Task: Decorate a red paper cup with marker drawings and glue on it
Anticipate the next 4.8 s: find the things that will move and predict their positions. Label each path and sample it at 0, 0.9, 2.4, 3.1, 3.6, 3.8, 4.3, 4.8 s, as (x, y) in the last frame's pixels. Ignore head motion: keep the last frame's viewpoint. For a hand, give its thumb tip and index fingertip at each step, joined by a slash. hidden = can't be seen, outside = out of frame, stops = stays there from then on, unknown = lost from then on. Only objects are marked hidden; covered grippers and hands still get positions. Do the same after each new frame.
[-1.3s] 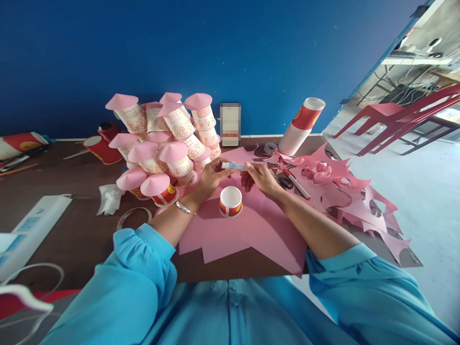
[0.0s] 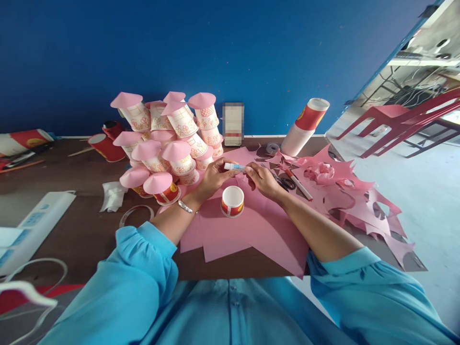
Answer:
small glue tube: (234, 167) (251, 158) (249, 164) (242, 167) (237, 174) stops
left hand: (243, 171)/(234, 169) (234, 166)/(236, 161) (217, 163)/(210, 164) (236, 185)/(232, 168) (236, 179)/(231, 174) stops
right hand: (245, 165)/(246, 177) (255, 158)/(256, 157) (252, 163)/(254, 162) (248, 163)/(247, 167) (244, 163)/(239, 174) (240, 166)/(238, 172) (241, 167)/(243, 166) (238, 172)/(240, 172)

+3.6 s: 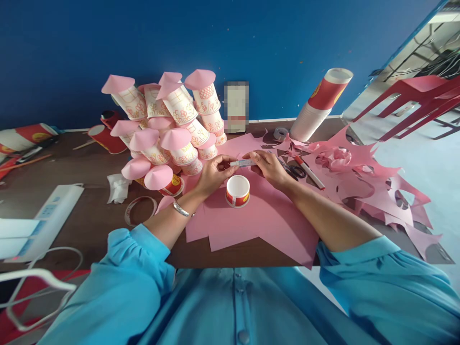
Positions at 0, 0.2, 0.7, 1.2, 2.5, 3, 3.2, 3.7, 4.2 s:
small glue tube: (241, 163) (239, 163) (238, 162) (240, 165) (256, 144) (251, 150) (254, 147) (247, 153) (244, 152)
left hand: (240, 167)/(235, 163) (238, 167)/(233, 163) (237, 162)/(233, 164) (240, 165)/(234, 164) (239, 164)/(239, 155) (251, 173)/(252, 168) (243, 157)/(238, 153) (246, 158)/(241, 153) (242, 152)/(238, 154)
right hand: (249, 150)/(244, 163) (245, 153)/(242, 161) (245, 155)/(248, 153) (242, 160)/(245, 160) (259, 147)/(260, 143) (261, 146)/(259, 150) (263, 143)/(262, 149) (254, 148)/(256, 153) (249, 155)/(252, 151)

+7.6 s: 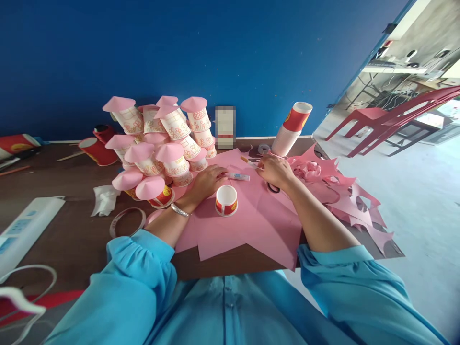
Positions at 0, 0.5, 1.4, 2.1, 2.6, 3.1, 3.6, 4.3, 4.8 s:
white marker with red ends: (253, 159) (245, 165) (242, 182) stops
white marker with red ends: hidden hidden (292, 184) (245, 172) (244, 173) (241, 167) (259, 151) (255, 159) (254, 159)
red marker cap: hidden hidden hidden (235, 169) (237, 171) (223, 166) (226, 167) (231, 173) hidden
left hand: (225, 177)/(227, 176) (226, 171)/(225, 163) (231, 181)/(232, 182) (232, 173)/(230, 168) (231, 170)/(227, 169) (222, 161)/(219, 171) (223, 161)/(220, 172) (230, 166)/(235, 176) (233, 220)/(236, 184)
right hand: (256, 170)/(256, 169) (245, 165)/(246, 166) (275, 170)/(275, 166) (234, 170)/(232, 172) (229, 173)/(237, 181) (238, 168)/(238, 167) (262, 148)/(263, 151) (253, 155)/(257, 160) (250, 159)/(250, 158)

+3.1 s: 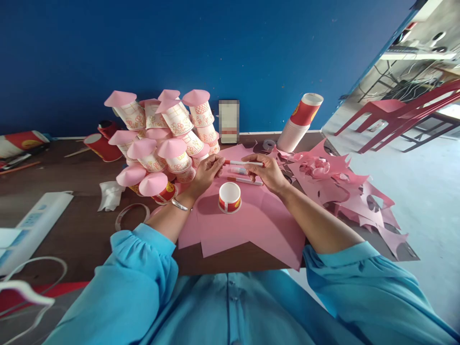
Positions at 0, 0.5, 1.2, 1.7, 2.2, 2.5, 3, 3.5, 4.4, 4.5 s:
red paper cup: (230, 197) (230, 197) (230, 197) (230, 198) (231, 177) (228, 174) (225, 174) (228, 179) stops
white marker with red ends: (244, 163) (265, 147) (259, 155) (258, 156) (264, 154) (265, 153) (263, 178) (259, 211) stops
red marker cap: (226, 162) (229, 163) (234, 169) hidden hidden hidden hidden (239, 171) stops
left hand: (226, 157)/(222, 168) (226, 157)/(224, 169) (233, 163)/(239, 173) (236, 217)/(240, 181) (228, 170)/(240, 171) (227, 180)/(234, 172) (222, 174)/(230, 168) (227, 175)/(235, 168) stops
right hand: (241, 164)/(242, 163) (267, 143)/(269, 146) (258, 151)/(261, 156) (255, 155)/(254, 154) (260, 149)/(262, 155) (263, 146)/(257, 150) (254, 174)/(249, 174) (242, 200)/(238, 204) stops

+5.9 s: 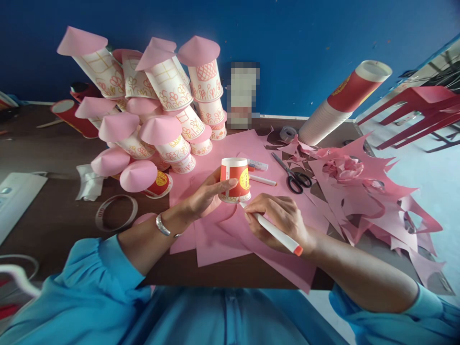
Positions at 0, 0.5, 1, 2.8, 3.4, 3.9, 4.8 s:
left hand: (240, 180)/(246, 167) (231, 172)/(245, 161) (235, 177)/(243, 157) (238, 175)/(250, 160) (232, 172)/(248, 166) (236, 177)/(249, 167) (236, 177)/(250, 161)

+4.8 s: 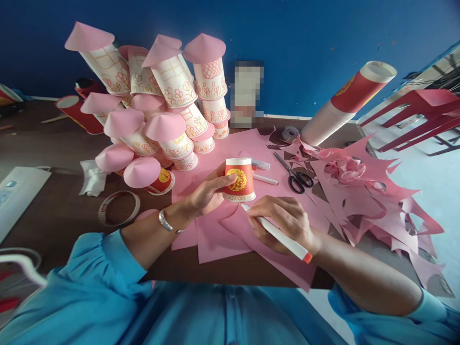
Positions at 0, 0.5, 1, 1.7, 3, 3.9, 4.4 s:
left hand: (239, 175)/(252, 159) (239, 171)/(254, 163) (241, 174)/(258, 164) (236, 167)/(254, 164) (234, 172)/(248, 171) (237, 176)/(247, 172) (239, 177)/(251, 167)
right hand: (256, 212)/(251, 222) (254, 210)/(251, 216) (252, 206)/(249, 213) (257, 215)/(250, 223) (258, 214)/(253, 226) (255, 204)/(252, 211) (253, 208)/(251, 217)

